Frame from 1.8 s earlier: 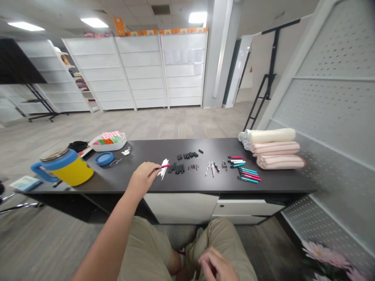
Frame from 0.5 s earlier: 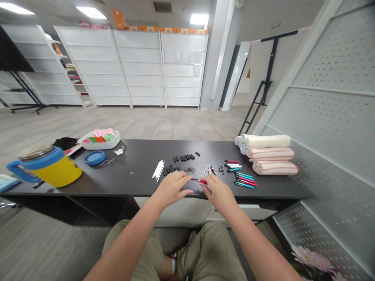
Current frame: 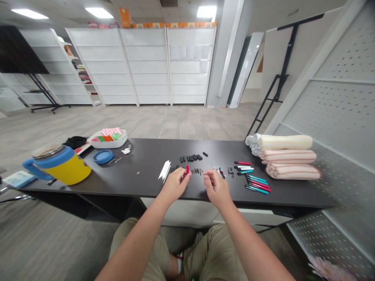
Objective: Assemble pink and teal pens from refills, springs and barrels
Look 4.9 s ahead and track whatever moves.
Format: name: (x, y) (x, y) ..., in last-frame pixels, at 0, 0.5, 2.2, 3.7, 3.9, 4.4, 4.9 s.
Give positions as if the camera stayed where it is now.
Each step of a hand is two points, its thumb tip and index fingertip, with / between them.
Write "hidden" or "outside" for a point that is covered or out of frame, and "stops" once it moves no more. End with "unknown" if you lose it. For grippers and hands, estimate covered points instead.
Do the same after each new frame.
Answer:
pink pen barrel: (187, 170) (148, 162) (138, 171) (148, 172) (149, 172) (148, 174) (174, 184)
white pen refill: hidden hidden hidden (159, 165) (159, 165) (160, 167) (187, 181)
left hand: (189, 174)/(189, 178) (151, 166)/(154, 169) (146, 169)/(147, 171) (151, 172)/(149, 172) (151, 172)/(149, 172) (152, 173)/(150, 172) (174, 185)/(177, 183)
right hand: (203, 178)/(202, 177) (198, 180)/(198, 185) (198, 180)/(199, 185) (198, 179)/(200, 185) (198, 179)/(199, 185) (198, 179)/(199, 184) (197, 180)/(195, 174)

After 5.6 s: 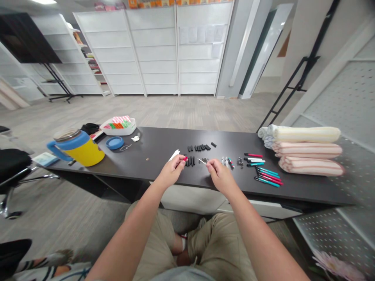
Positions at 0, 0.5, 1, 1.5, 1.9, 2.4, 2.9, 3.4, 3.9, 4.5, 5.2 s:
pink pen barrel: (184, 159) (185, 165) (185, 165) (181, 162) (183, 165) (184, 167) (185, 167) (189, 168) stops
white pen refill: (203, 162) (199, 166) (202, 165) (234, 159) (242, 169) (226, 169) (230, 168) (210, 167) (200, 164) stops
left hand: (184, 162)/(186, 161) (189, 166)/(192, 164) (188, 166)/(190, 164) (186, 163)/(184, 164) (189, 166)/(185, 170) (190, 168)/(186, 172) (190, 168)/(186, 172) (196, 172)/(195, 171) (196, 165)/(196, 169) (197, 167)/(194, 172) (197, 168)/(197, 171)
right hand: (207, 166)/(207, 168) (204, 169)/(205, 170) (206, 167)/(204, 169) (234, 164)/(231, 164) (238, 172)/(236, 173) (225, 173)/(229, 172) (228, 171)/(232, 174) (205, 167)/(204, 168) (199, 166)/(197, 165) (200, 165)/(196, 166) (200, 167)/(195, 168)

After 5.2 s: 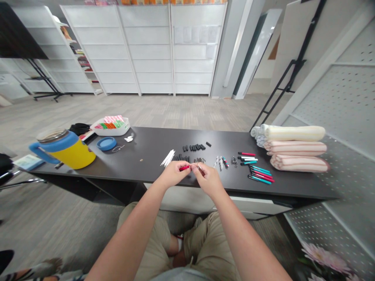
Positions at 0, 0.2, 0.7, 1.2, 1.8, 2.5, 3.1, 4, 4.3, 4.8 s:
pink pen barrel: (185, 168) (184, 167) (183, 167) (183, 166) (186, 170) (189, 169) (189, 168) (188, 168) (177, 157) (171, 156)
white pen refill: (195, 166) (197, 166) (207, 165) (207, 165) (203, 165) (205, 166) (202, 165) (196, 168) (181, 152) (172, 149)
left hand: (191, 168)/(192, 171) (192, 166)/(194, 169) (192, 167)/(195, 167) (192, 167)/(195, 167) (193, 169)/(194, 174) (194, 170)/(194, 174) (194, 169)/(193, 174) (194, 169)/(195, 172) (181, 157)/(186, 159) (174, 153)/(180, 156)
right hand: (194, 167)/(189, 168) (205, 163)/(195, 166) (206, 162)/(202, 167) (205, 163)/(201, 167) (199, 164)/(194, 166) (199, 165)/(194, 166) (200, 164)/(200, 164) (198, 164)/(197, 165) (200, 162)/(198, 162) (189, 167)/(188, 160)

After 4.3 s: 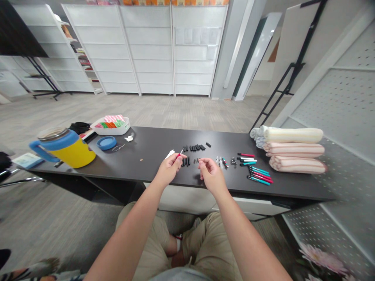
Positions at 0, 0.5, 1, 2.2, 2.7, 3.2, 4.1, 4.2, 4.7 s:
pink pen barrel: (178, 157) (171, 156) (171, 156) (173, 158) (173, 158) (173, 158) (182, 167) stops
white pen refill: (181, 152) (173, 149) (174, 150) (176, 151) (176, 151) (177, 150) (191, 166) stops
small metal spring: hidden hidden hidden (201, 162) (201, 163) (200, 163) (197, 162) (197, 162) (194, 165)
left hand: (182, 157)/(186, 159) (174, 153)/(181, 156) (175, 154)/(181, 158) (177, 155)/(182, 160) (178, 155)/(182, 160) (178, 155)/(182, 160) (187, 168)/(189, 169) stops
right hand: (200, 162)/(198, 162) (189, 167)/(188, 160) (189, 168)/(189, 163) (202, 163)/(203, 164) (201, 164)/(203, 167) (200, 165)/(202, 167) (199, 163)/(198, 161) (198, 165)/(197, 162) (196, 168)/(194, 166)

